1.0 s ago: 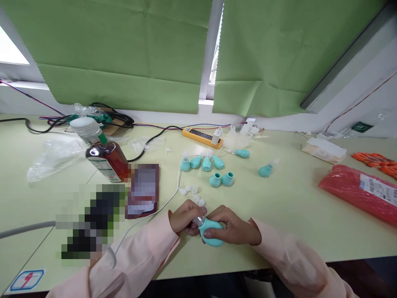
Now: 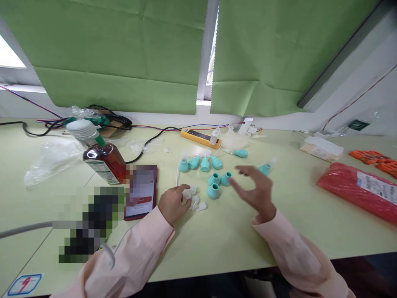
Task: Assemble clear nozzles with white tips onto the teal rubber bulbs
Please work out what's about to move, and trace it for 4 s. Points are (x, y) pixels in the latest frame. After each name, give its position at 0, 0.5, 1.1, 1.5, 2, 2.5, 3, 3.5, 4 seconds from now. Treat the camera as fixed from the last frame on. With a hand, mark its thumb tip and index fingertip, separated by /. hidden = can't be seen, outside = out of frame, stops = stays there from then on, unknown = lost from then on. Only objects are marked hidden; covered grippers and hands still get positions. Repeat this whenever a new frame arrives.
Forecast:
teal rubber bulb: (264, 170) (261, 164) (215, 224) (217, 212) (218, 219) (213, 220) (215, 221) (225, 216) (213, 217)
clear plastic nozzle: (272, 163) (269, 160) (201, 217) (206, 206) (206, 200) (205, 200) (204, 202) (214, 199) (196, 211)
left hand: (189, 198)/(190, 190) (191, 192)/(189, 185) (203, 202)/(192, 224) (196, 197)/(192, 191) (205, 206)/(203, 205) (198, 207)/(203, 204) (198, 207)/(199, 211) (195, 197)/(194, 200) (202, 205)/(197, 220)
right hand: (232, 180)/(237, 168) (263, 163)/(265, 163) (212, 228)/(207, 229) (213, 216)/(211, 219) (209, 199)/(209, 205) (210, 200)/(209, 206) (210, 199)/(212, 207) (220, 199)/(219, 200) (203, 221)/(209, 214)

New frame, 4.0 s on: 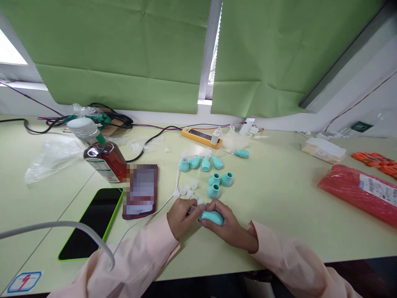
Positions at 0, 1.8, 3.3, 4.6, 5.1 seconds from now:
teal rubber bulb: (213, 218) (228, 195) stops
teal rubber bulb: (217, 163) hidden (230, 206) (216, 213) (215, 214)
clear plastic nozzle: (211, 155) hidden (214, 204) (211, 195) (209, 197)
left hand: (202, 205)/(197, 220) (205, 216)/(192, 204) (205, 191)/(201, 184) (204, 201)/(209, 199) (204, 200)/(205, 202)

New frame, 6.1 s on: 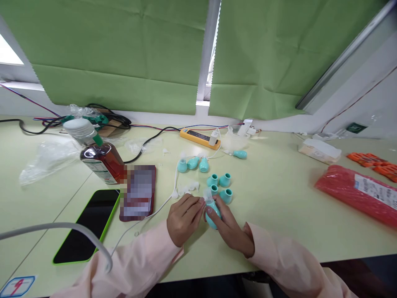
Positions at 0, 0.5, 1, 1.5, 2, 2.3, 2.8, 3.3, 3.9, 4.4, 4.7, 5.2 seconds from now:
teal rubber bulb: (213, 214) (221, 216) (229, 239) (237, 241) (239, 185) stops
clear plastic nozzle: (208, 197) (210, 201) (208, 235) (203, 231) (201, 205) (202, 206) (206, 211) (207, 222) stops
left hand: (202, 206)/(208, 204) (203, 203)/(207, 202) (217, 236)/(202, 240) (211, 215)/(195, 237) (208, 208)/(204, 199) (210, 213)/(207, 202) (210, 218)/(212, 206) (211, 218)/(213, 226) (207, 211)/(209, 223) (207, 212)/(206, 227) (208, 210)/(206, 224) (207, 211)/(207, 223)
right hand: (208, 207)/(207, 205) (211, 202)/(211, 209) (218, 244)/(215, 249) (246, 261)/(236, 251) (240, 185)/(236, 179) (239, 190)/(239, 178) (212, 218)/(208, 210) (215, 225)/(211, 218) (216, 219)/(213, 216) (215, 222)/(212, 223) (213, 220)/(211, 222) (214, 219)/(212, 221)

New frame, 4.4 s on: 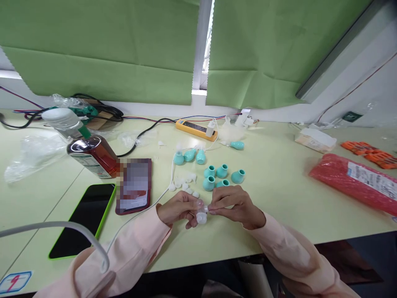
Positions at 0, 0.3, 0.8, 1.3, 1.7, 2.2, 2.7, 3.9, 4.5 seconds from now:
clear plastic nozzle: (202, 214) (200, 213) (201, 212) (202, 218) (202, 220) (199, 216) (200, 214) (185, 200) (188, 203)
left hand: (203, 203)/(203, 218) (204, 201)/(203, 215) (204, 202)/(204, 214) (205, 206)/(206, 219) (205, 207)/(205, 224) (203, 204)/(204, 218) (201, 202)/(202, 216) (188, 202)/(187, 200) (177, 196)/(183, 189)
right hand: (211, 213)/(208, 214) (210, 211)/(208, 213) (210, 209)/(209, 212) (210, 223)/(207, 211) (210, 220)/(209, 215) (208, 213)/(205, 212) (209, 212)/(208, 215) (208, 187)/(207, 188) (226, 166)/(220, 165)

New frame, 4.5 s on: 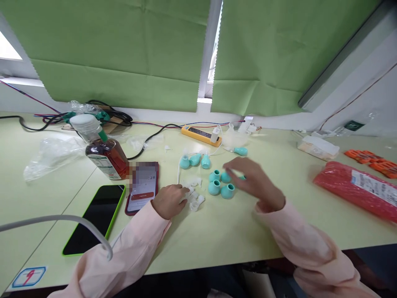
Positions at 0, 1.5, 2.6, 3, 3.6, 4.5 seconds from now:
teal rubber bulb: (241, 151) (220, 213) (213, 219) (217, 206) (215, 202) (215, 202)
clear plastic nozzle: hidden (203, 207) (199, 212) (191, 191) (203, 201) (209, 201)
left hand: (184, 199)/(189, 192) (199, 196)/(192, 218) (205, 202)/(197, 221) (189, 180)/(187, 196) (207, 210)/(204, 203) (204, 207)/(211, 206)
right hand: (232, 170)/(226, 169) (209, 216)/(210, 204) (203, 220)/(205, 221) (211, 213)/(208, 205) (209, 213)/(206, 197) (211, 208)/(209, 198)

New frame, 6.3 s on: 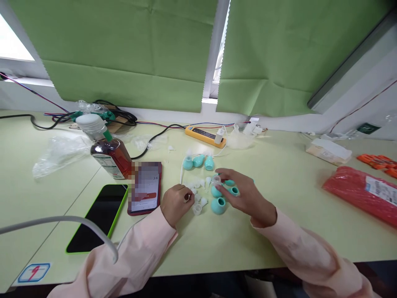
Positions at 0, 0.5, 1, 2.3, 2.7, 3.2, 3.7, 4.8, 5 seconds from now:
teal rubber bulb: (209, 164) (209, 164) (213, 163) (230, 216) (230, 213) (227, 215) (224, 230) (232, 209) (231, 209)
clear plastic nozzle: hidden hidden hidden (209, 210) (213, 210) (206, 210) (207, 227) (206, 201) (212, 209)
small white tip: hidden hidden hidden (200, 206) (198, 197) (200, 192) hidden hidden hidden
left hand: (191, 195)/(193, 199) (191, 193)/(195, 194) (199, 210)/(203, 202) (199, 202)/(192, 211) (196, 188)/(192, 212) (199, 199)/(202, 192) (211, 212)/(199, 234) (207, 207)/(207, 199) (211, 216)/(213, 204)
right hand: (219, 188)/(215, 176) (212, 161)/(207, 156) (209, 163)/(209, 161) (226, 224)/(219, 205) (218, 222)/(220, 209) (213, 223)/(217, 210) (216, 245)/(219, 228) (238, 214)/(235, 200) (233, 215)/(230, 198)

